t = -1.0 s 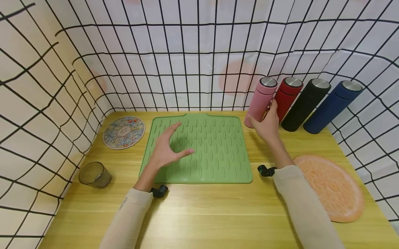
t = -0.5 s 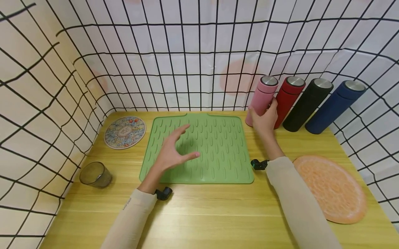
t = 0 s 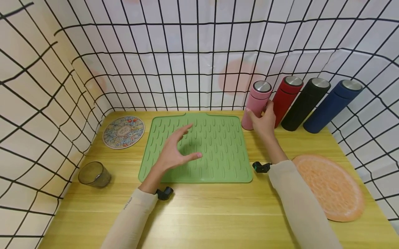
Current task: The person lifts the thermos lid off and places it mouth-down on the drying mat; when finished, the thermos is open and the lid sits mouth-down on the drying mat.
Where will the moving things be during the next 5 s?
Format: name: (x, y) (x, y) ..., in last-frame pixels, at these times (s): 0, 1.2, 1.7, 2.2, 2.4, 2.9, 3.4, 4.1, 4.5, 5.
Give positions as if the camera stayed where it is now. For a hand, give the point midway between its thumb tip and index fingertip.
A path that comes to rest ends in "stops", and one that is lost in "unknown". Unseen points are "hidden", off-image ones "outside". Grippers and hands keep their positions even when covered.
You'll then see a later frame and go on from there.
pink thermos body: (255, 110) (228, 145) (221, 153) (221, 154) (221, 153) (223, 144) (228, 141) (227, 142) (231, 144) (232, 141)
pink thermos lid with steel top: (261, 89) (215, 121) (202, 136) (200, 140) (201, 138) (201, 131) (202, 134) (200, 134) (204, 138) (204, 135)
left hand: (200, 138) (206, 130) (210, 132) (208, 137) (209, 135) (208, 129) (208, 133) (206, 131) (207, 138) (209, 135)
right hand: (258, 103) (227, 136) (217, 147) (217, 149) (218, 149) (219, 142) (222, 141) (221, 142) (223, 143) (224, 142)

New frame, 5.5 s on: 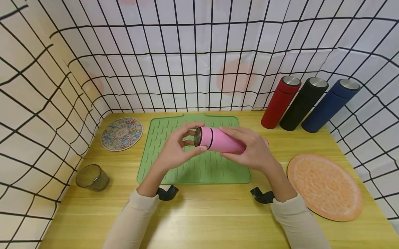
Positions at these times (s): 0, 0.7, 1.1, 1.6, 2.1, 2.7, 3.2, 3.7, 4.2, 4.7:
pink thermos body: (231, 142) (231, 144) (232, 144) (232, 142) (230, 139) (231, 140) (239, 125) (253, 114) (256, 107) (256, 104)
pink thermos lid with steel top: (203, 138) (204, 138) (205, 141) (205, 138) (200, 133) (199, 134) (187, 129) (172, 128) (163, 131) (156, 136)
left hand: (208, 137) (208, 137) (208, 143) (208, 137) (204, 132) (204, 134) (191, 128) (176, 128) (168, 130) (161, 135)
right hand: (223, 143) (224, 145) (224, 145) (224, 142) (222, 140) (223, 141) (238, 126) (254, 108) (259, 99) (260, 96)

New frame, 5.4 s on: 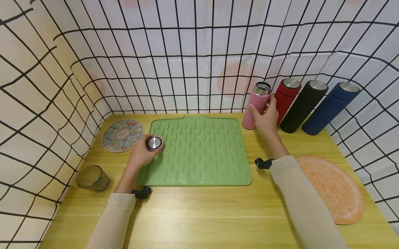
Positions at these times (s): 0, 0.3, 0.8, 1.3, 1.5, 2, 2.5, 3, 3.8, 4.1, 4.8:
red thermos body: (282, 105) (282, 105) (282, 105) (282, 105) (282, 105) (282, 105) (282, 105) (276, 109) (272, 123) (257, 129) (229, 139)
red thermos lid with steel top: (290, 86) (290, 86) (290, 86) (290, 86) (290, 86) (290, 86) (290, 86) (288, 87) (275, 97) (255, 103) (214, 123)
left hand: (159, 142) (159, 142) (162, 139) (168, 135) (171, 135) (179, 135) (186, 139) (192, 141) (200, 139) (201, 139) (208, 132)
right hand: (261, 98) (261, 100) (265, 106) (278, 106) (284, 105) (287, 104) (283, 103) (281, 103) (275, 116) (260, 121) (231, 136)

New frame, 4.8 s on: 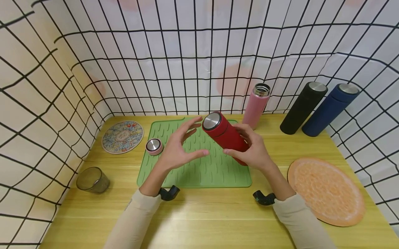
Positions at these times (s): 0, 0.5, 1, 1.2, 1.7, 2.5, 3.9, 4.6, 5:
red thermos body: (229, 140) (224, 142) (224, 149) (224, 149) (224, 146) (228, 148) (230, 151) (228, 142) (230, 146)
red thermos lid with steel top: (214, 124) (202, 132) (199, 139) (199, 139) (200, 135) (202, 138) (203, 146) (201, 134) (202, 138)
left hand: (208, 133) (208, 132) (206, 136) (205, 137) (205, 134) (205, 136) (208, 143) (205, 132) (204, 137)
right hand: (231, 138) (222, 143) (221, 148) (221, 148) (220, 146) (224, 148) (226, 151) (224, 144) (226, 146)

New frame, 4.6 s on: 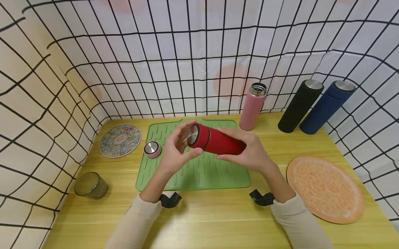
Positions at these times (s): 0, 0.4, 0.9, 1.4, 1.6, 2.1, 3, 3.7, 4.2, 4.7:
red thermos lid with steel top: (197, 136) (198, 140) (199, 139) (198, 140) (198, 140) (199, 142) (198, 140) (199, 140) (198, 144) (195, 134)
left hand: (202, 134) (201, 139) (201, 137) (202, 139) (201, 138) (202, 140) (201, 137) (202, 139) (203, 143) (198, 133)

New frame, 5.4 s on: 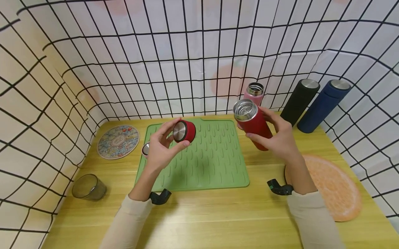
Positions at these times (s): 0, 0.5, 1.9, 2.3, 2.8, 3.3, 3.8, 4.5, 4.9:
red thermos body: (254, 125) (270, 114) (271, 108) stops
red thermos lid with steel top: (184, 131) (172, 134) (175, 149) stops
left hand: (188, 131) (177, 133) (180, 147) (180, 148) (182, 148) (184, 145) (187, 144) (197, 143) (199, 142)
right hand: (255, 122) (274, 107) (275, 100) (275, 101) (281, 100) (289, 106) (300, 107) (302, 104) (298, 103)

